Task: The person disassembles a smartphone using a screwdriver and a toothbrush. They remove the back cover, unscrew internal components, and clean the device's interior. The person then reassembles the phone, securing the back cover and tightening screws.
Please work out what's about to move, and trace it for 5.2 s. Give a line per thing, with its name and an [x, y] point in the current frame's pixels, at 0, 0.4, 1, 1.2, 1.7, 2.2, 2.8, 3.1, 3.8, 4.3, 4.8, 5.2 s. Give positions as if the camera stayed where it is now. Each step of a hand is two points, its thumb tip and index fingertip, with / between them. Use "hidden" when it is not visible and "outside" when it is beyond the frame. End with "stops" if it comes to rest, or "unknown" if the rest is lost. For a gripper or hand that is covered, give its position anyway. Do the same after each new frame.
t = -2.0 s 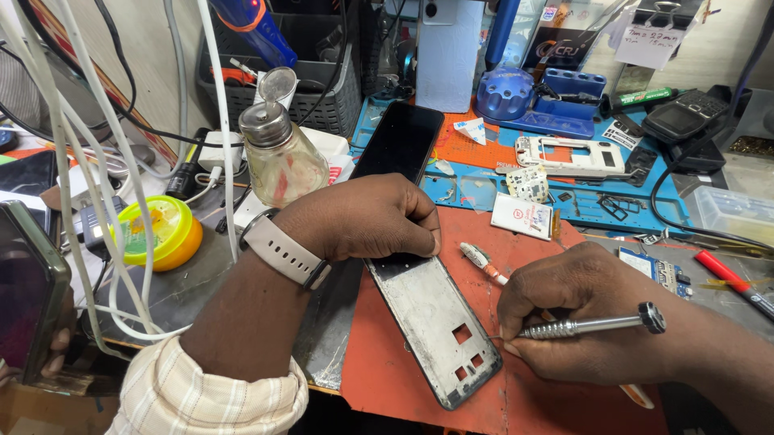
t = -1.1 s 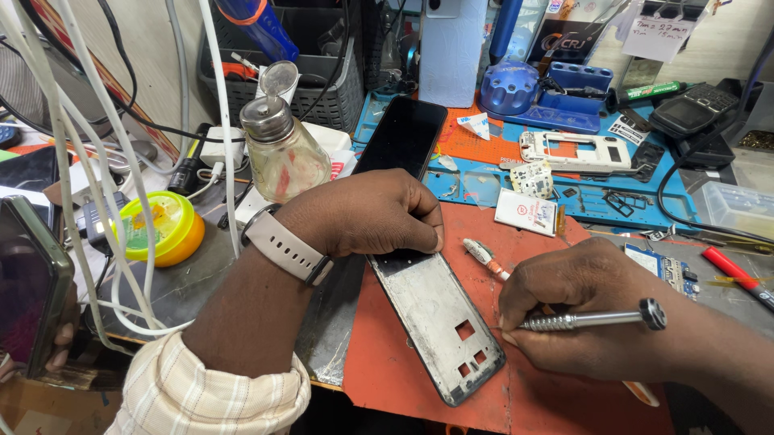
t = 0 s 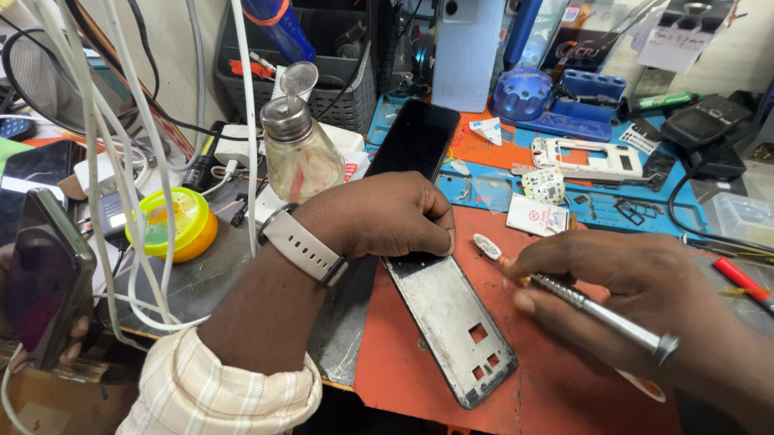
silver precision screwdriver: [596, 313] [620, 410] [615, 430] [600, 432] [581, 427] [590, 423] [580, 415] [581, 404] [592, 393] [594, 398] [591, 395] [588, 394]
right hand: [529, 314]/[519, 282] [583, 377]/[587, 357] [572, 396]/[575, 391] [555, 398]/[560, 394] [544, 392]/[553, 391] [551, 401]/[558, 395] [534, 378]/[550, 368] [533, 374]/[544, 367] [543, 372]/[560, 365] [544, 373]/[561, 366] [535, 369]/[553, 364] [537, 372]/[556, 363]

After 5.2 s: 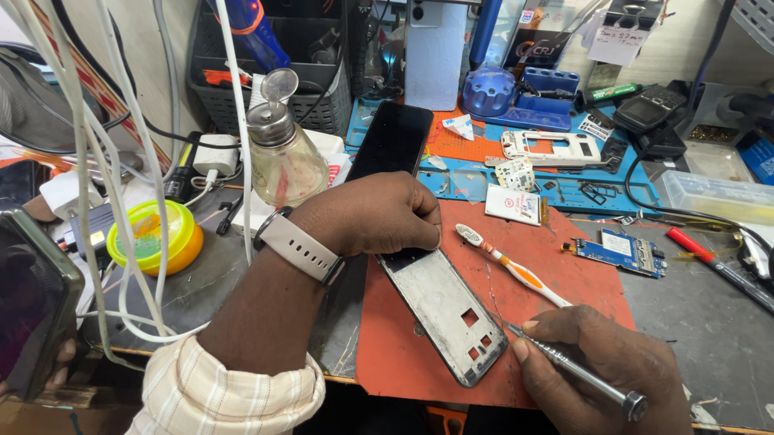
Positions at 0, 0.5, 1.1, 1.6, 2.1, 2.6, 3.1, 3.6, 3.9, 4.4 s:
silver precision screwdriver: [571, 365] [565, 373] [555, 357] [554, 347] [550, 343] [547, 339] [546, 344] [537, 336] [530, 332] [520, 331]
right hand: [524, 349]/[540, 340] [518, 351]/[528, 340] [514, 346]/[526, 334] [512, 341]/[523, 330] [504, 333]/[517, 326] [500, 328]/[516, 322] [497, 327]/[512, 315] [490, 315]/[501, 305] [482, 317]/[494, 306] [478, 318]/[485, 299]

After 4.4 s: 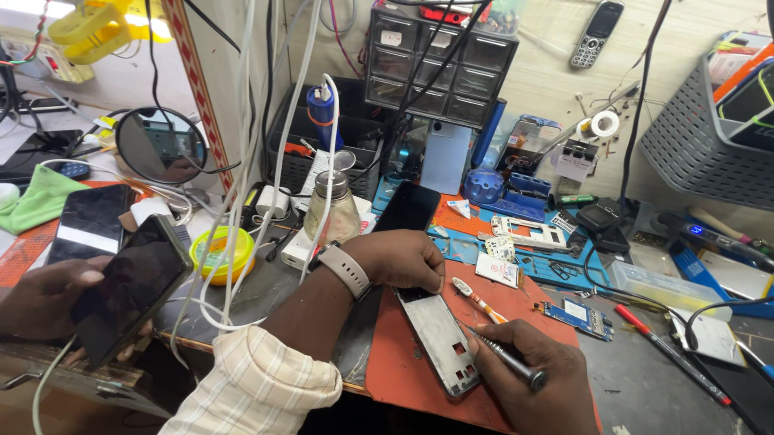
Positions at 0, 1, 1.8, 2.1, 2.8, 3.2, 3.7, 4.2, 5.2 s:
silver phone mid-frame: [440, 340] [442, 338] [432, 354] [440, 363] [440, 362] [439, 363] [439, 360] [439, 360] [436, 355]
silver precision screwdriver: [505, 358] [519, 354] [526, 343] [531, 374] [526, 396] [521, 390] [515, 388] [509, 387] [503, 389]
left hand: [435, 292]/[431, 292] [436, 292]/[431, 293] [440, 309]/[438, 310] [445, 314]/[439, 313] [444, 317]/[438, 316] [443, 317]/[436, 317] [443, 315]/[443, 316] [443, 316]/[448, 320] [443, 317]/[446, 322]
right hand: [475, 345]/[481, 333] [493, 336]/[495, 334] [503, 338]/[498, 321] [493, 356]/[506, 348] [491, 383]/[506, 377] [481, 374]/[496, 374] stops

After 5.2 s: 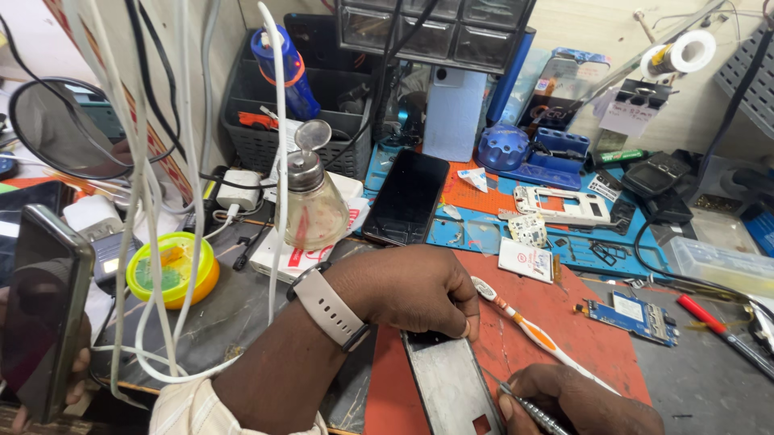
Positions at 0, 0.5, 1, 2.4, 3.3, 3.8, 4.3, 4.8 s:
silver phone mid-frame: [451, 387] [449, 381] [459, 367] [444, 386] [437, 401] [438, 406] [441, 406] [412, 391]
silver precision screwdriver: [535, 412] [528, 401] [595, 367] [646, 366] [591, 419] [585, 403] [584, 404] [584, 420]
left hand: [459, 337]/[462, 339] [460, 340]/[463, 339] [463, 320]/[474, 298] [483, 356]/[466, 344] [482, 363]/[468, 352] [481, 359]/[464, 348] [485, 362]/[468, 350] [471, 351]/[447, 342]
right hand: [509, 395]/[523, 389] [505, 386]/[521, 377] [558, 355]/[560, 341] [588, 344]/[599, 327] [553, 399]/[556, 382] [545, 382]/[547, 369] [541, 383]/[550, 372] [529, 387]/[540, 387]

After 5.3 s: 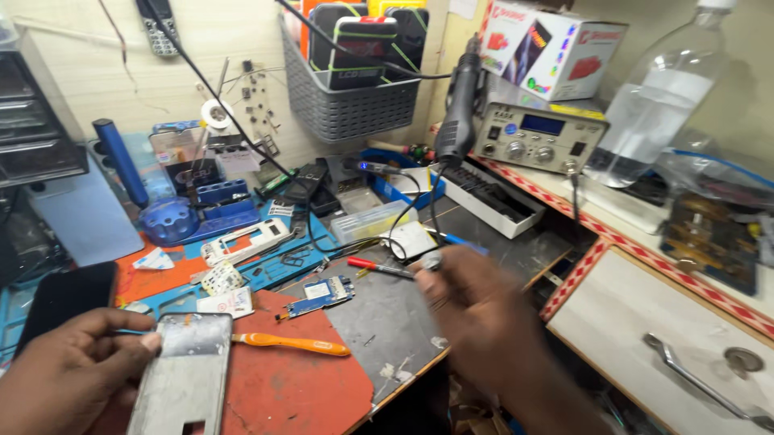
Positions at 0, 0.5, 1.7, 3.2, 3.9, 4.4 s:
silver precision screwdriver: [429, 263] [671, 99] [640, 10] [607, 182] [619, 174] [621, 178]
clear plastic bottle: [659, 106] [625, 106] [604, 34] [595, 51] stops
left hand: [150, 343]/[146, 333] [144, 338]/[129, 339] [148, 339]/[132, 348] [151, 347]/[133, 352] stops
right hand: [423, 280]/[430, 283] [621, 122]/[667, 113] [577, 36]/[616, 37] [601, 200]/[617, 187] [607, 192]/[619, 178] [623, 204]/[626, 185]

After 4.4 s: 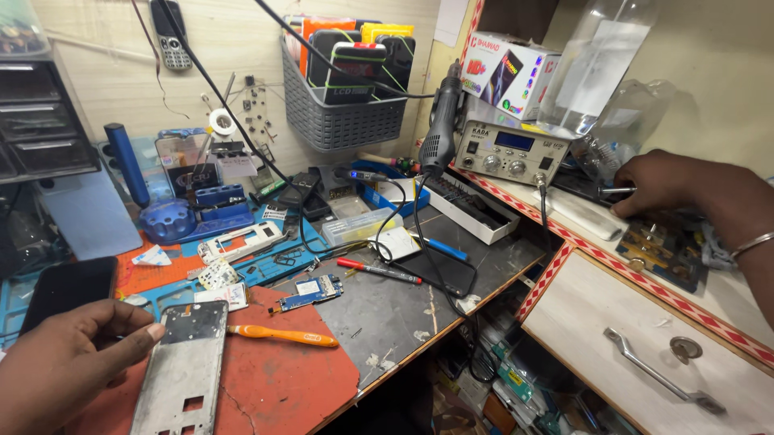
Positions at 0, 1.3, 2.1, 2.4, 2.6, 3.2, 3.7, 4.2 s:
silver phone mid-frame: [183, 371] [151, 386] [183, 419] [170, 387] [181, 389] [353, 286] [348, 294] [348, 294]
silver precision screwdriver: [617, 190] [707, 95] [192, 228] [237, 272] [223, 283] [334, 209] [224, 280] [229, 262]
orange and white toothbrush: [282, 335] [282, 335] [282, 335] [282, 335] [282, 335] [282, 335] [282, 335] [217, 331]
black Vivo smartphone: [583, 188] [632, 166] [156, 360] [116, 307] [113, 307] [114, 310] [150, 315] [148, 314]
left hand: [158, 333]/[142, 333] [132, 338]/[111, 335] [151, 343]/[178, 329] [93, 285]/[117, 289] [80, 282]/[109, 284] [87, 288]/[105, 299] [134, 306]/[143, 290] [136, 306]/[151, 286]
right hand: [618, 215]/[622, 196] [653, 133]/[652, 136] [175, 241]/[201, 239] [213, 303]/[245, 298] [211, 312]/[238, 308] [330, 234]/[341, 230] [232, 295]/[242, 283] [232, 356]/[249, 336]

